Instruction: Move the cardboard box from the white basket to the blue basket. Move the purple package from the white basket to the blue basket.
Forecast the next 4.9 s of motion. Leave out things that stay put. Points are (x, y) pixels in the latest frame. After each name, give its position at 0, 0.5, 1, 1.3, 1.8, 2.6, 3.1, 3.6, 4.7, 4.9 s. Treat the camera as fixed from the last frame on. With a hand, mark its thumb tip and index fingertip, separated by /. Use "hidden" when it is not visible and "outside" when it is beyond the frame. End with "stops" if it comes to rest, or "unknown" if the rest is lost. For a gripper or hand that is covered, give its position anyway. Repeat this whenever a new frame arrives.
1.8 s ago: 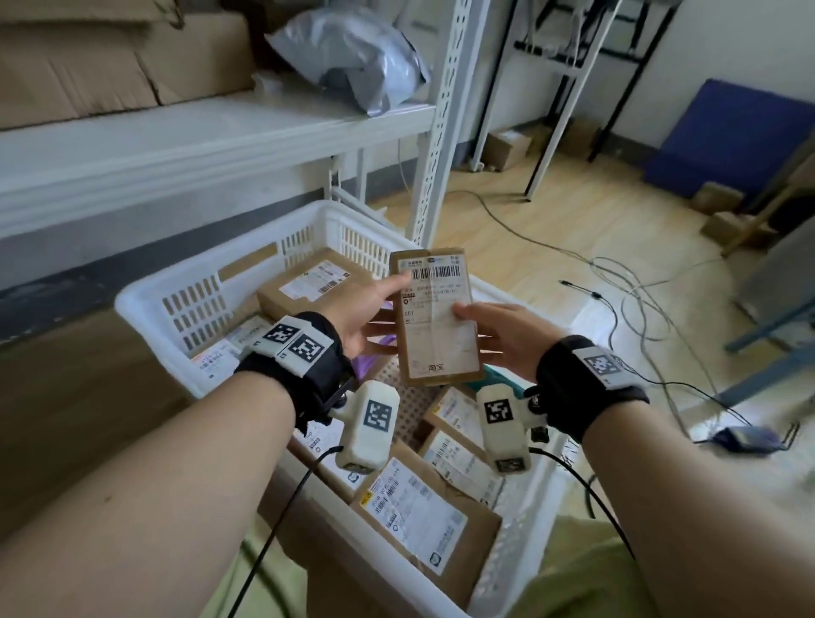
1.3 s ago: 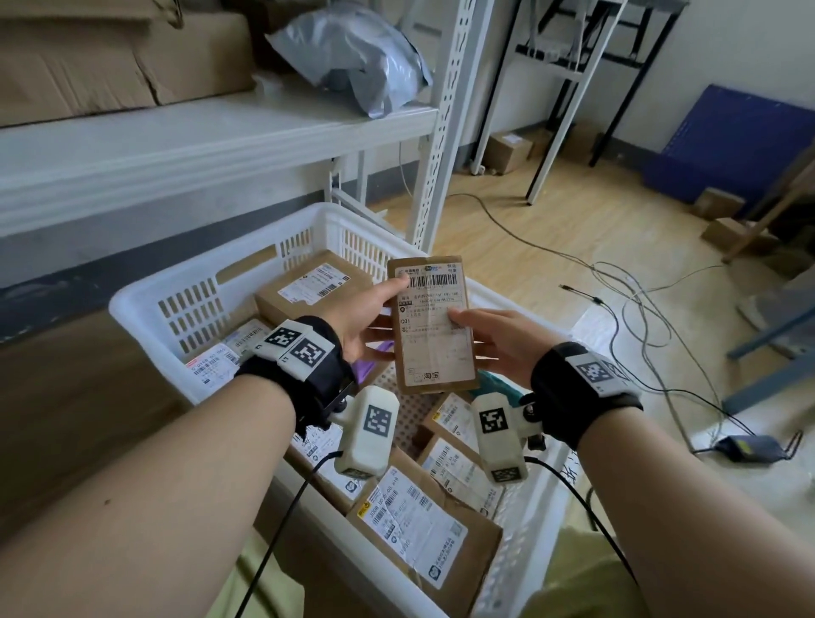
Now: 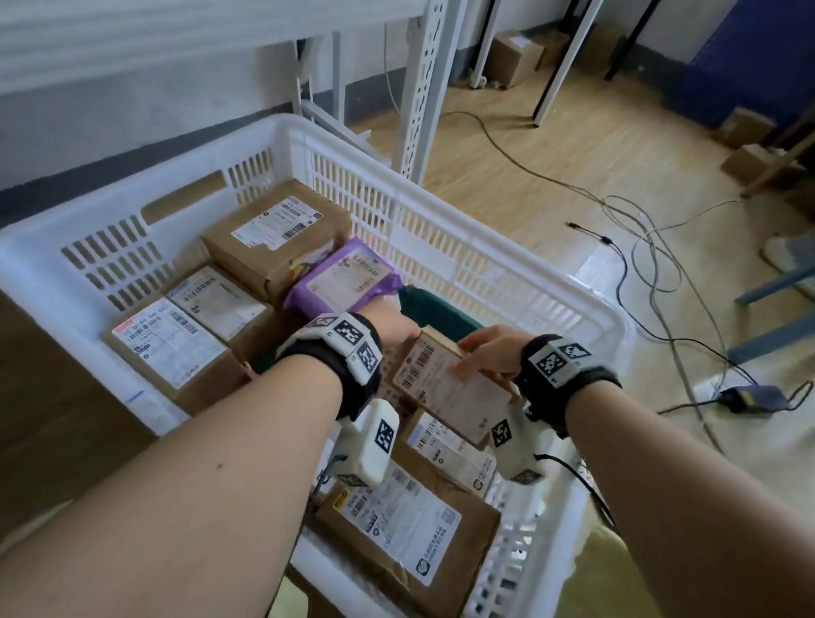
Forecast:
small flat cardboard box with white label: (452, 386) (450, 439) (456, 443) stops
purple package with white label: (344, 280) (344, 280) (344, 280) (344, 280) (345, 275) (376, 232) (412, 283) (407, 289) (415, 297) (417, 301)
left hand: (416, 332)/(405, 332) (422, 389)/(424, 400) (411, 344)/(418, 345) (305, 273)/(312, 274) (322, 281)/(319, 283) (309, 192)/(315, 198) (381, 210)/(393, 256) (380, 217)/(385, 246) (387, 222)/(393, 251) (399, 234)/(399, 253)
right hand: (449, 369)/(450, 356) (459, 420)/(468, 406) (442, 365)/(446, 367) (416, 302)/(416, 307) (337, 295)/(348, 304) (396, 250)/(387, 242) (440, 304)/(422, 280) (442, 277)/(429, 272) (462, 275)/(439, 268) (464, 278)/(442, 270)

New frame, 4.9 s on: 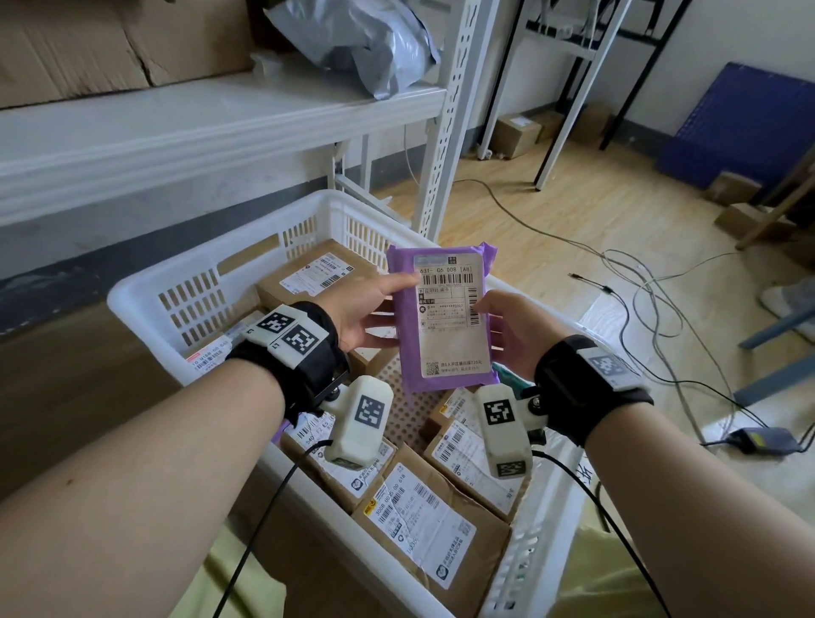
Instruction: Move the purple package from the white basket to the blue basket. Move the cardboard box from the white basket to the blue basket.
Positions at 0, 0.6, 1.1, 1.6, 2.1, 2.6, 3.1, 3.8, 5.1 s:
purple package with white label: (443, 317) (488, 356) (485, 392) (483, 396) (466, 413) stops
larger cardboard box with torn label: (316, 276) (316, 276) (316, 276) (316, 276) (316, 276) (311, 276) (326, 283) (327, 242) (281, 269)
left hand: (425, 281)/(424, 295) (441, 306)/(426, 307) (464, 381)/(450, 389) (455, 386)/(454, 390) (354, 332)/(351, 331) (296, 297)/(289, 292) (291, 290)/(266, 280) (281, 238)/(296, 266) (213, 224)/(235, 256)
right hand: (474, 314)/(457, 308) (494, 358)/(482, 324) (492, 388)/(482, 385) (494, 386)/(498, 393) (406, 338)/(408, 344) (321, 308)/(330, 326) (330, 310)/(332, 316) (368, 258)/(365, 269) (316, 269)/(314, 273)

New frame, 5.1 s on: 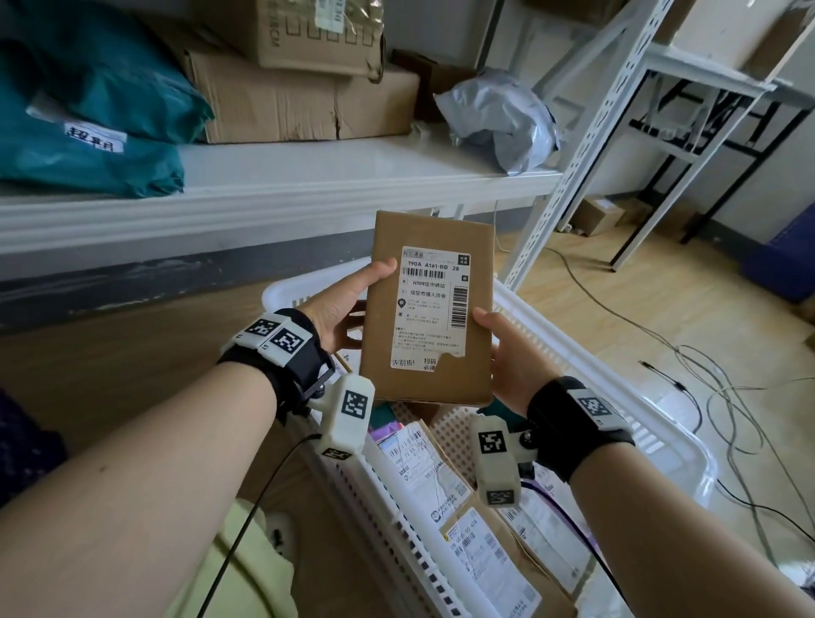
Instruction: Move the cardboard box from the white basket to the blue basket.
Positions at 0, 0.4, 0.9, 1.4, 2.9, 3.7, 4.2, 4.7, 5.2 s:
larger cardboard box with torn label: (429, 307) (360, 258) (81, 236) outside outside outside outside outside hidden
left hand: (398, 263)/(403, 290) (317, 216)/(326, 242) outside outside outside outside outside (401, 305)/(396, 252) (446, 358)/(440, 338)
right hand: (465, 314)/(452, 315) (405, 255)/(384, 259) (177, 226)/(147, 235) outside outside outside (17, 306)/(36, 278) (452, 326)/(445, 293) (502, 384)/(491, 376)

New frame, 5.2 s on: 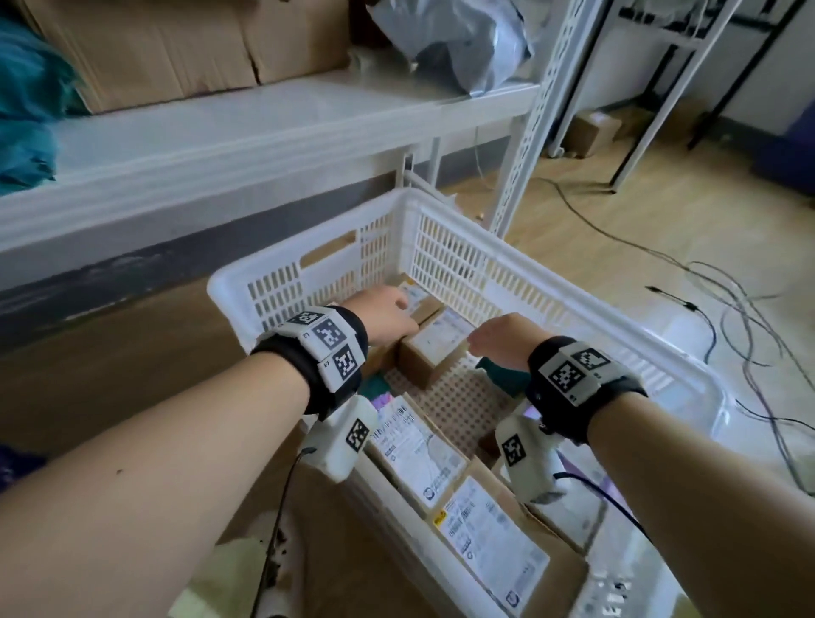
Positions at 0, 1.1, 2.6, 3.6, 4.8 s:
small cardboard box with blue-marked label: (437, 342) (445, 328) (444, 297) (466, 348) outside
left hand: (416, 326)/(409, 302) (438, 324)/(421, 316) (424, 252)/(433, 260) (427, 266)/(443, 293) outside
right hand: (484, 344)/(474, 335) (453, 351)/(455, 357) (461, 285)/(453, 290) (500, 331)/(478, 299) outside

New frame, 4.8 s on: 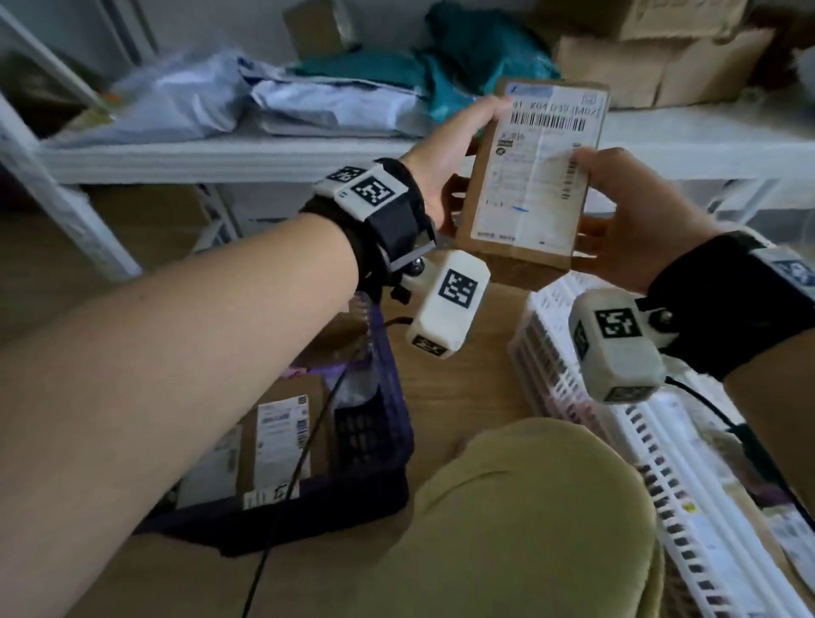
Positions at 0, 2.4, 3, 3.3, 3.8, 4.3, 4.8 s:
small cardboard box with blue-marked label: (535, 172) (344, 415) (352, 424) (357, 435) (364, 426) (364, 426) hidden
left hand: (516, 104)/(518, 148) (324, 366)/(315, 374) (322, 365)/(318, 373) (323, 379)/(317, 383) (324, 370)/(314, 377) (322, 288)/(319, 293) (687, 215)/(666, 215)
right hand: (571, 156)/(552, 168) (328, 386)/(334, 393) (331, 400)/(338, 396) (344, 419)/(344, 401) (350, 391)/(355, 387) (353, 293)/(360, 293) (723, 263)/(705, 246)

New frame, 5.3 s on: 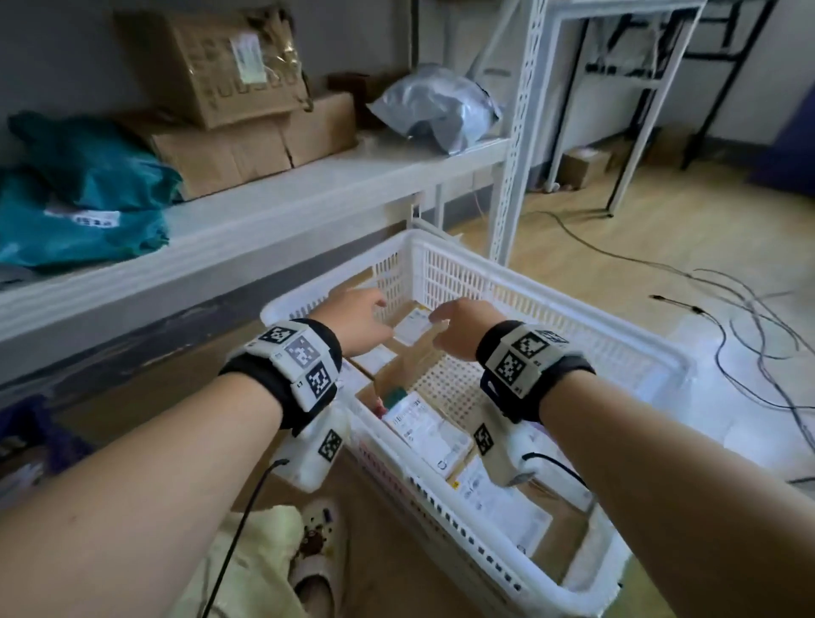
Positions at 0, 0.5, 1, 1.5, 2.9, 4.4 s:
small cardboard box with blue-logo label: (376, 361) (376, 361) (367, 343) (371, 357) (473, 270) (479, 285)
left hand: (393, 326)/(390, 298) (376, 322)/(371, 319) (357, 323)/(346, 332) (360, 331)/(348, 336) (441, 219)/(451, 271) (448, 243)/(456, 288)
right hand: (439, 332)/(429, 313) (418, 335)/(417, 333) (390, 332)/(391, 336) (396, 348)/(396, 356) (512, 240)/(517, 272) (504, 259)/(493, 274)

